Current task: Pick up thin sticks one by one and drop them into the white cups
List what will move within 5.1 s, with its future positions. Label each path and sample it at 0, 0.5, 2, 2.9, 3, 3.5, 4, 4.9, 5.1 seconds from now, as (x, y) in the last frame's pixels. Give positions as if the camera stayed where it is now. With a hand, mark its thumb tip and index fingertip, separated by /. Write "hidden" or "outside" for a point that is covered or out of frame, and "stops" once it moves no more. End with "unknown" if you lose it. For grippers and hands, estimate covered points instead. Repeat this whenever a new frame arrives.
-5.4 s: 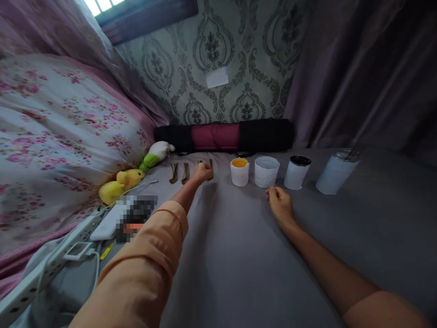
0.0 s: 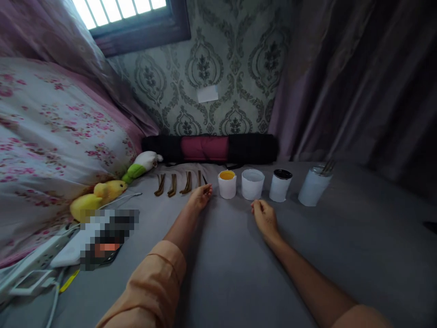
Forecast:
thin gold stick-like utensil: (206, 181) (210, 187) (211, 188) (231, 176) (233, 176) (245, 192) (257, 194) (260, 199) (260, 199)
left hand: (211, 186)/(211, 185) (218, 194)/(219, 192) (224, 199)/(226, 197) (233, 207)/(237, 204) (233, 207)/(238, 203) (234, 210)/(239, 205) (235, 212)/(240, 207) (234, 213)/(240, 210) (234, 212)/(239, 210)

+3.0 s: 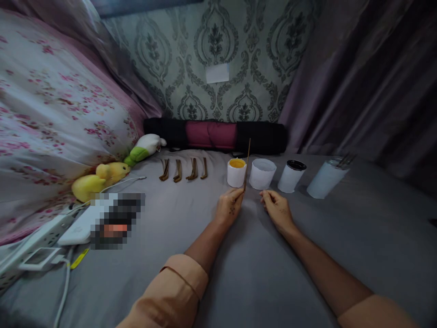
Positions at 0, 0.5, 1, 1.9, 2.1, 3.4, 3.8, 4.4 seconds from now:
thin gold stick-like utensil: (247, 164) (258, 181) (271, 183) (274, 188) (274, 188) (275, 189) (276, 189) (273, 191)
left hand: (245, 196)/(251, 192) (246, 198)/(251, 193) (246, 201)/(252, 196) (246, 201)/(251, 198) (245, 201)/(250, 199) (249, 203)/(254, 197) (251, 203)/(254, 197) (251, 202)/(256, 200)
right hand: (264, 191)/(259, 195) (265, 191)/(260, 190) (266, 192)/(262, 188) (265, 191)/(261, 189) (265, 191)/(261, 190) (270, 190)/(267, 189) stops

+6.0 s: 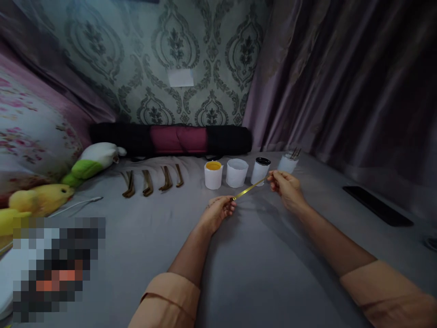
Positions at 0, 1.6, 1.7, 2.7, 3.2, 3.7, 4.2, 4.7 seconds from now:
thin gold stick-like utensil: (250, 189) (325, 153) (328, 149) (315, 143) (306, 147) (298, 154) (296, 155) hidden
right hand: (274, 171)/(270, 174) (370, 133)/(361, 134) (374, 128)/(362, 130) (353, 118)/(342, 120) (328, 129)/(320, 130) (312, 142)/(305, 144) (307, 148)/(301, 151) (303, 151)/(299, 152)

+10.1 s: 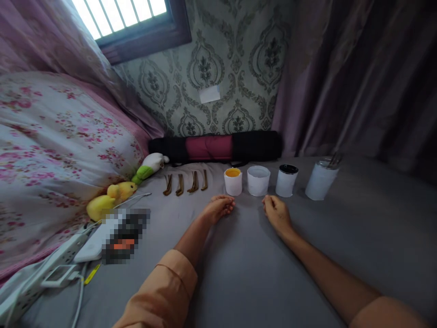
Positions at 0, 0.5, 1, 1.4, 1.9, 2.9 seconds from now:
left hand: (234, 201)/(235, 200) (216, 192)/(216, 193) (206, 186)/(207, 185) (204, 183)/(205, 182) (206, 184)/(206, 184) (206, 188)/(207, 185)

